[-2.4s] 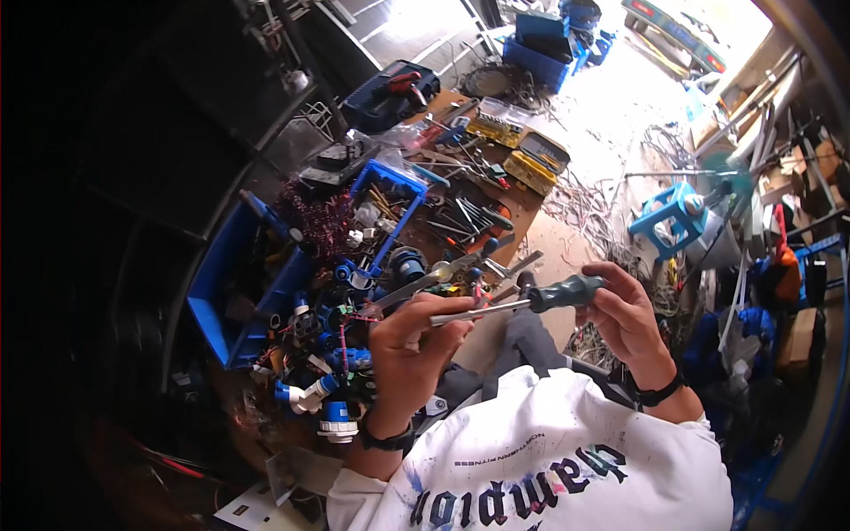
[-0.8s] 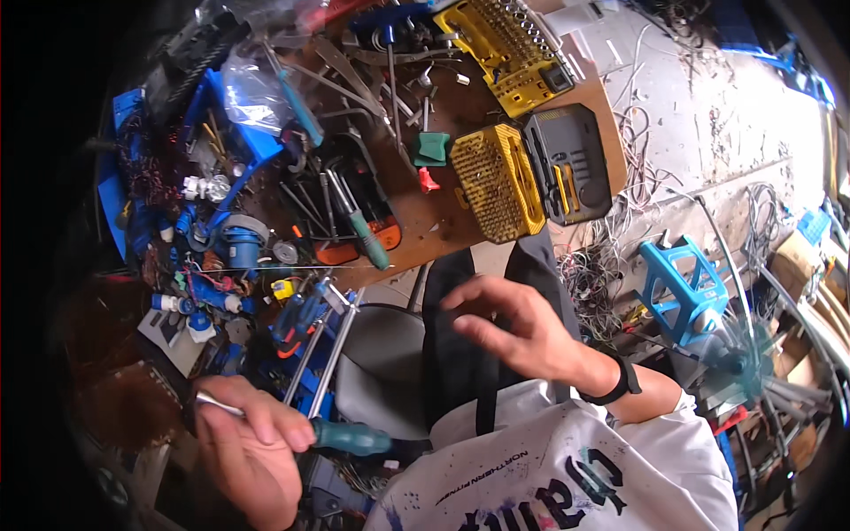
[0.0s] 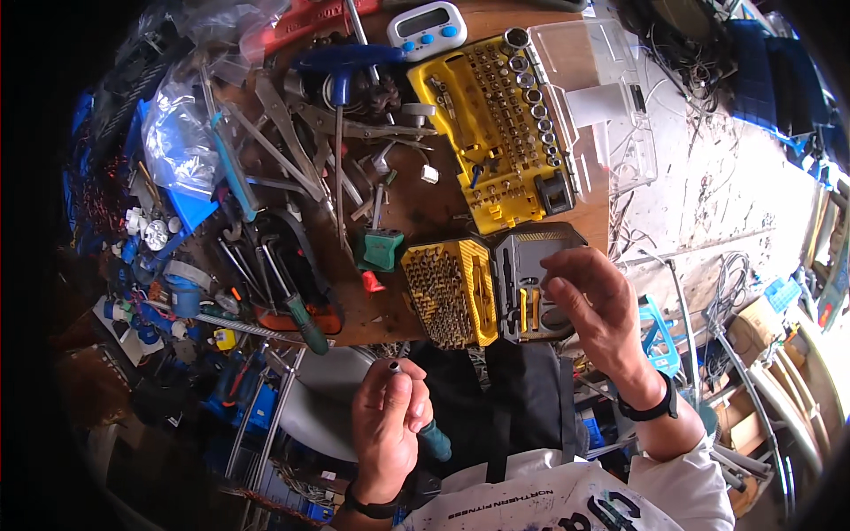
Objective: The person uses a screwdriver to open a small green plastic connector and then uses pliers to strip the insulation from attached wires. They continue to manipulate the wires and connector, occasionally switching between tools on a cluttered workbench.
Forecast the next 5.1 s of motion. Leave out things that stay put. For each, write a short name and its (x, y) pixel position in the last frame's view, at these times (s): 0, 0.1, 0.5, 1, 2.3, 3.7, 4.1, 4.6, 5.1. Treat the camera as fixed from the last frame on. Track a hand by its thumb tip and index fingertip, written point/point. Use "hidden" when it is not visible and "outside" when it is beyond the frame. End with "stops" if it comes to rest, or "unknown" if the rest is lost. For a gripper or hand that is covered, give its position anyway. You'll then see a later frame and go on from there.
nut driver with dark green handle: (422, 422) (424, 421) (480, 369) (527, 353) (545, 312) (531, 350) (544, 353) (572, 335) (601, 325)
left hand: (397, 374)/(415, 379) (397, 370)/(419, 374) (404, 322)/(432, 315) (430, 332)/(451, 315) (417, 272)/(408, 262) (454, 311)/(449, 300) (425, 292)/(418, 281) (430, 259)/(422, 247) (466, 160)/(457, 144)
right hand: (550, 284)/(547, 270) (542, 287)/(538, 273) (498, 390)/(496, 334) (556, 391)/(555, 350) (575, 353)/(574, 329) (554, 382)/(555, 367) (566, 383)/(570, 368) (595, 370)/(601, 349) (621, 362)/(627, 344)

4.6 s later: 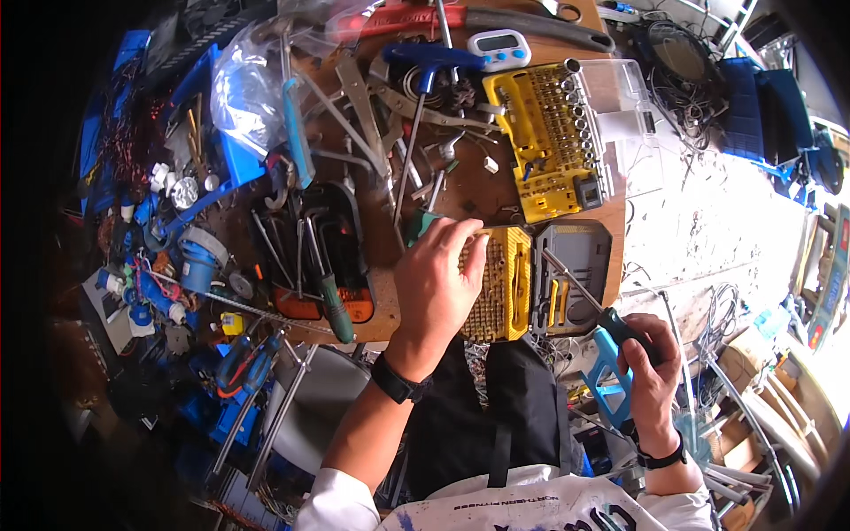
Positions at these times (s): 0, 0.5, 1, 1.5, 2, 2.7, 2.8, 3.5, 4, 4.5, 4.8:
nut driver with dark green handle: (604, 315) (627, 306) (640, 297) (645, 293) (647, 293) (646, 292) (647, 291) (563, 276) (479, 229) (412, 221) (379, 237)
left hand: (483, 240)/(477, 228) (521, 158)/(516, 143) (522, 126)/(513, 117) (542, 108)/(534, 97) (545, 108)/(539, 106) (549, 112)/(540, 109) (553, 131)/(544, 122) (439, 394)/(438, 385) (371, 447)/(369, 444) (360, 438)/(361, 435) (360, 440)/(360, 437)
right hand: (628, 342)/(629, 327) (648, 336)/(650, 323) (661, 324)/(662, 312) (665, 321)/(666, 310) (667, 321)/(666, 312) (666, 320)/(666, 309) (667, 318)/(667, 308) (592, 299)/(591, 282) (502, 265)/(507, 239) (426, 261)/(425, 230) (393, 272)/(388, 244)

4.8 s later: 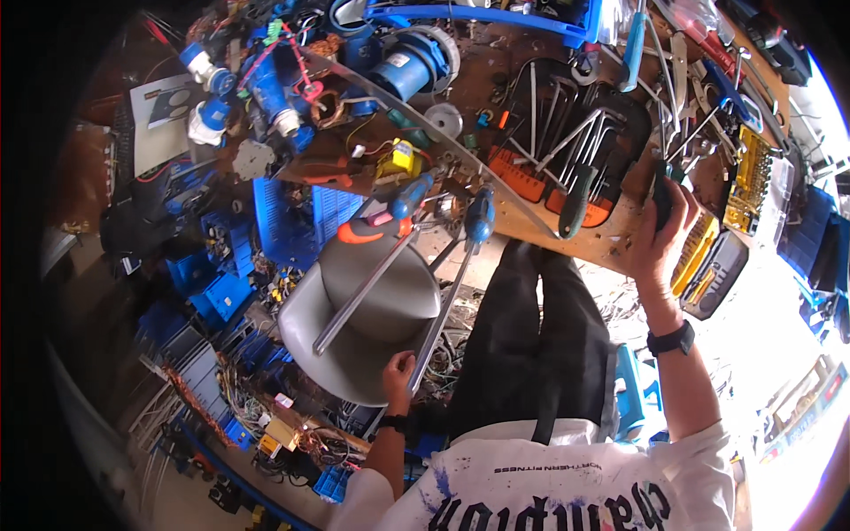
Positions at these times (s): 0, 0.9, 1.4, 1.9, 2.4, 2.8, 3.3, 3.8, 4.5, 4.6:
nut driver with dark green handle: (663, 170) (643, 184) (638, 188) (632, 191) (634, 189) (649, 208) (639, 199) (637, 198) (573, 143) (573, 143)
long steel knife blade: (441, 139) (441, 139) (441, 139) (441, 139) (441, 139) (441, 139) (441, 139) (441, 139) (426, 108) (427, 108)
left hand: (410, 357)/(410, 354) (343, 283)/(342, 273) (357, 276)/(355, 263) (346, 274)/(342, 263) (328, 225)/(325, 214) (390, 130)/(403, 130) (400, 103)/(399, 113) (392, 104)/(395, 120) (402, 102)/(403, 117) (402, 104)/(403, 119)
right hand: (654, 201)/(669, 180) (637, 210)/(660, 192) (633, 217)/(652, 195) (626, 215)/(647, 198) (626, 215)/(647, 198) (632, 245)/(654, 235) (625, 235)/(645, 224) (632, 233)/(652, 218) (446, 134)/(454, 120) (446, 133)/(454, 120)

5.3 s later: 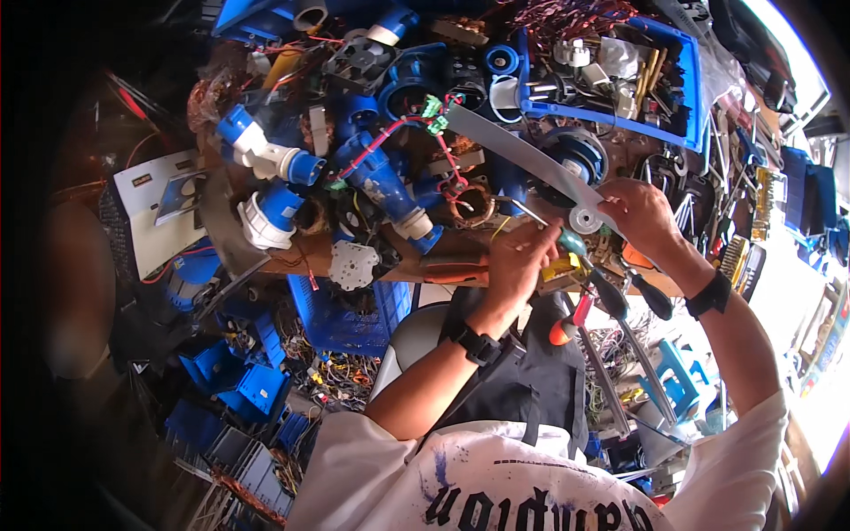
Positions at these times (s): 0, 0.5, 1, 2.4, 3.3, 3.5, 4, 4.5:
flathead screwdriver with green handle: (558, 232) (552, 250) (556, 255) (715, 328) (716, 377) (713, 371) (719, 386) (721, 446)
long steel knife blade: (547, 170) (545, 184) (561, 198) stops
left hand: (558, 227)/(559, 243) (554, 243)/(555, 265) (554, 250)/(560, 264) (479, 288)/(476, 275) (459, 287)/(456, 267) (453, 288)/(448, 271) (455, 189)/(431, 169) (449, 188)/(445, 192)
right hand: (606, 207)/(604, 196) (600, 216)/(600, 205) (587, 256)/(587, 243) (712, 355)/(715, 327) (710, 393)/(718, 373) (709, 390)/(715, 372) (715, 402)/(721, 383) (710, 453)/(722, 436)

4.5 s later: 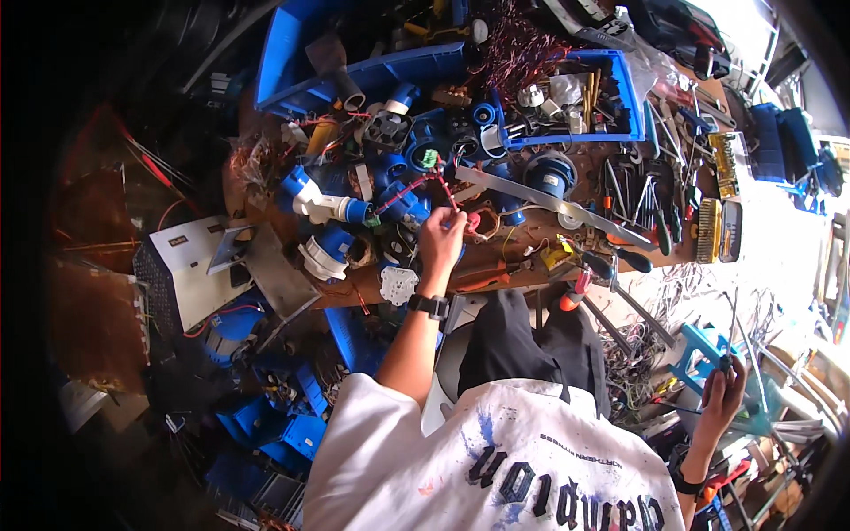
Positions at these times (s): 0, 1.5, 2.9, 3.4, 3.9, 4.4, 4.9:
flathead screwdriver with green handle: (728, 358) (457, 193) (476, 481) (658, 528) outside outside outside
green connectors with red and blue wires: (433, 181) (266, 342) outside outside outside outside outside
left hand: (461, 214)/(458, 218) (294, 453)/(295, 440) (327, 428)/(188, 382) (317, 453)/(163, 441) (312, 454)/(189, 518) (324, 433)/(211, 519) (305, 403)/(230, 479)
right hand: (722, 369)/(728, 353) (417, 142)/(412, 154) (341, 423)/(241, 389) outside unknown

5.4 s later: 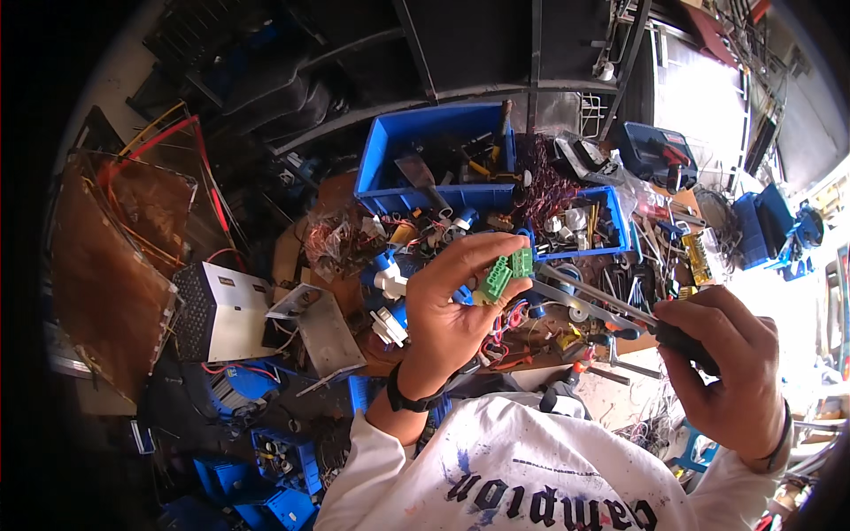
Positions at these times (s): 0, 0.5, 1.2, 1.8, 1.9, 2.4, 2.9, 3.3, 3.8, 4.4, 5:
flathead screwdriver with green handle: (653, 325) (665, 321) (671, 323) (632, 329) (636, 329) (653, 335) (651, 315) (657, 321) (656, 317) (649, 313) (670, 330)
green connectors with red and blue wires: (506, 280) (526, 285) (541, 300) (527, 317) (500, 320) (435, 331) (433, 326) (442, 322) (448, 318) (457, 313) (466, 317)
left hand: (527, 281)/(523, 238) (546, 288)/(544, 246) (556, 304)/(561, 267) (527, 321)/(536, 292) (508, 322)/(510, 295) (438, 338)/(425, 319) (433, 333)/(417, 316) (446, 329)/(431, 311) (450, 323)/(438, 306) (458, 315)/(449, 300) (466, 315)/(461, 302)
right hand: (679, 348)/(674, 311) (681, 345)/(683, 308) (697, 368)/(697, 324) (646, 349)/(644, 324) (649, 345)/(647, 321) (661, 344)/(656, 329) (660, 321)/(653, 309) (666, 327)/(660, 317) (663, 324)/(659, 312) (657, 322)/(652, 309) (674, 340)/(673, 327)

